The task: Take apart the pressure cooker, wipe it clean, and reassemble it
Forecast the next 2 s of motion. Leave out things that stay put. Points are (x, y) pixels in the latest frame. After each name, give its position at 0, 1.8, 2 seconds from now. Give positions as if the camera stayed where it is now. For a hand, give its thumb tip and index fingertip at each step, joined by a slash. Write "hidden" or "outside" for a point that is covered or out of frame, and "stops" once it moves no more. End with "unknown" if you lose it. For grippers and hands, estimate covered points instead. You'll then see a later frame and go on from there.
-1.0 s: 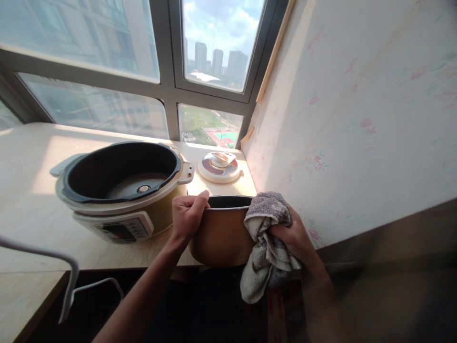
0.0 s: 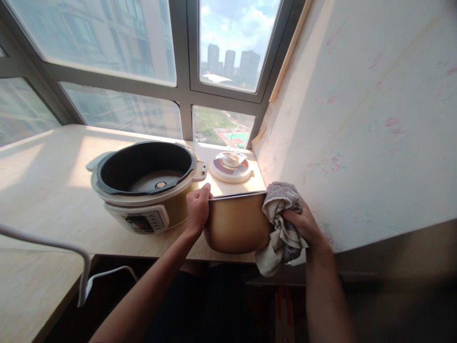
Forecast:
gold inner pot with black interior: (238, 223) (243, 226) (242, 203)
left hand: (209, 184)/(210, 203) (199, 189)/(194, 208) (194, 189)/(188, 206)

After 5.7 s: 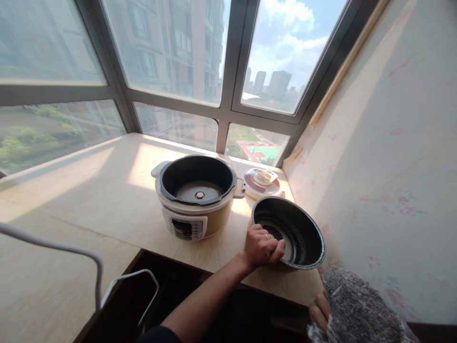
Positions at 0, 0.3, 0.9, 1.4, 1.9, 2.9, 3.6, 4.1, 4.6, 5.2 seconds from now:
gold inner pot with black interior: (289, 233) (279, 229) stops
gray and white cleaning cloth: hidden hidden hidden (219, 194) (185, 159) (194, 160) (201, 179) (197, 189) (219, 181) (203, 160)
left hand: (281, 242)/(270, 253) (257, 258)/(266, 241) (212, 285)/(183, 221) (200, 253)/(188, 199) (182, 149)/(193, 148) (191, 167)/(193, 153) (199, 189)/(203, 179) (190, 196)/(195, 192) (226, 176)/(225, 175) (197, 163)/(203, 155)

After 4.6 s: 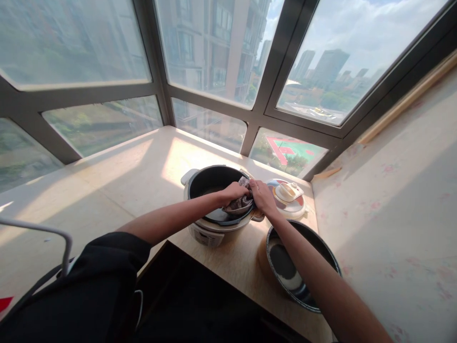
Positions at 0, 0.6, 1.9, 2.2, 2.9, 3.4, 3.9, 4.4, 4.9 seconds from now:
gray and white cleaning cloth: (241, 196) (228, 172) (227, 192) (219, 199) (241, 197) (219, 185) (225, 201) (246, 205) (194, 152)
left hand: (249, 192)/(247, 191) (222, 176)/(229, 167) (230, 193)/(232, 194) (215, 205)/(220, 200) (253, 191)/(253, 191) (227, 178)/(227, 174) (216, 203)/(221, 201) (245, 216)/(249, 201) (188, 165)/(192, 143)
right hand: (252, 180)/(249, 186) (252, 182)/(250, 184) (254, 183)/(250, 185) (253, 184)/(250, 184) (260, 179)/(255, 185) (257, 180)/(253, 190) stops

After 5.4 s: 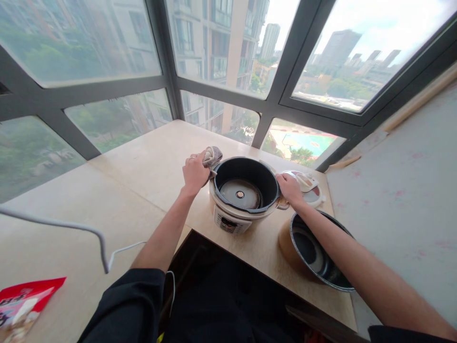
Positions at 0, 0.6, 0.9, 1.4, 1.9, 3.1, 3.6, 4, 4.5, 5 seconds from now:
gray and white cleaning cloth: (211, 158) (209, 198) (218, 212) (253, 241) (214, 235) (304, 235) (322, 230) (343, 225) (298, 199) hidden
left hand: (205, 166)/(208, 151) (212, 204)/(202, 193) (226, 220)/(213, 209) (248, 255)/(256, 235) (211, 246)/(219, 236) (300, 238)/(296, 225) (337, 246)/(327, 215) (355, 261)/(333, 207) (226, 176)/(211, 161) (218, 183)/(210, 166)
right hand: (277, 175)/(275, 182) (278, 174)/(276, 182) (278, 174)/(275, 181) (278, 174)/(274, 181) (277, 174)/(274, 181) (341, 215)/(316, 201) (292, 262)/(331, 223) (327, 239)/(350, 219) (296, 213)/(304, 180) unknown

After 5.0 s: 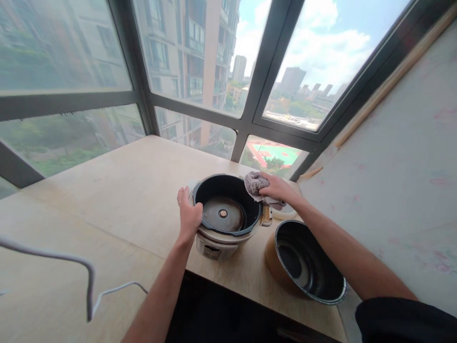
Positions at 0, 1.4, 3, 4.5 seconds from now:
gray and white cleaning cloth: hidden (267, 189) outside (357, 302)
left hand: (199, 205)/(189, 187) (199, 203)/(192, 188) (204, 200)/(195, 188) (287, 260)/(282, 234)

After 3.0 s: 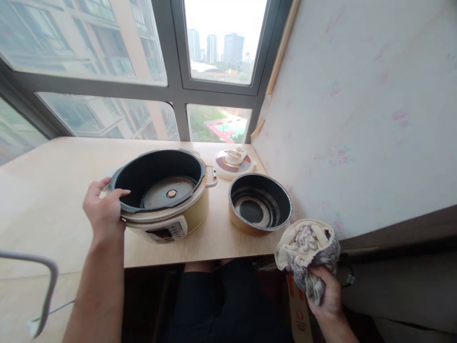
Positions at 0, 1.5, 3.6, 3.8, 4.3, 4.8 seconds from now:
gold inner pot with black interior: (260, 204) (259, 203) (241, 134) (152, 135) (126, 162) (156, 172)
gray and white cleaning cloth: (307, 252) (302, 218) (266, 208) stops
left hand: (130, 186)/(114, 177) (243, 212)/(236, 191) (177, 174)/(114, 107) (102, 173)/(45, 118) (87, 184)/(55, 155) (119, 188)/(109, 173)
right hand: (305, 263)/(307, 255) (295, 224)/(313, 209) (315, 119)/(321, 89) (220, 123)/(235, 85) (176, 147)/(185, 115) (193, 162)/(195, 138)

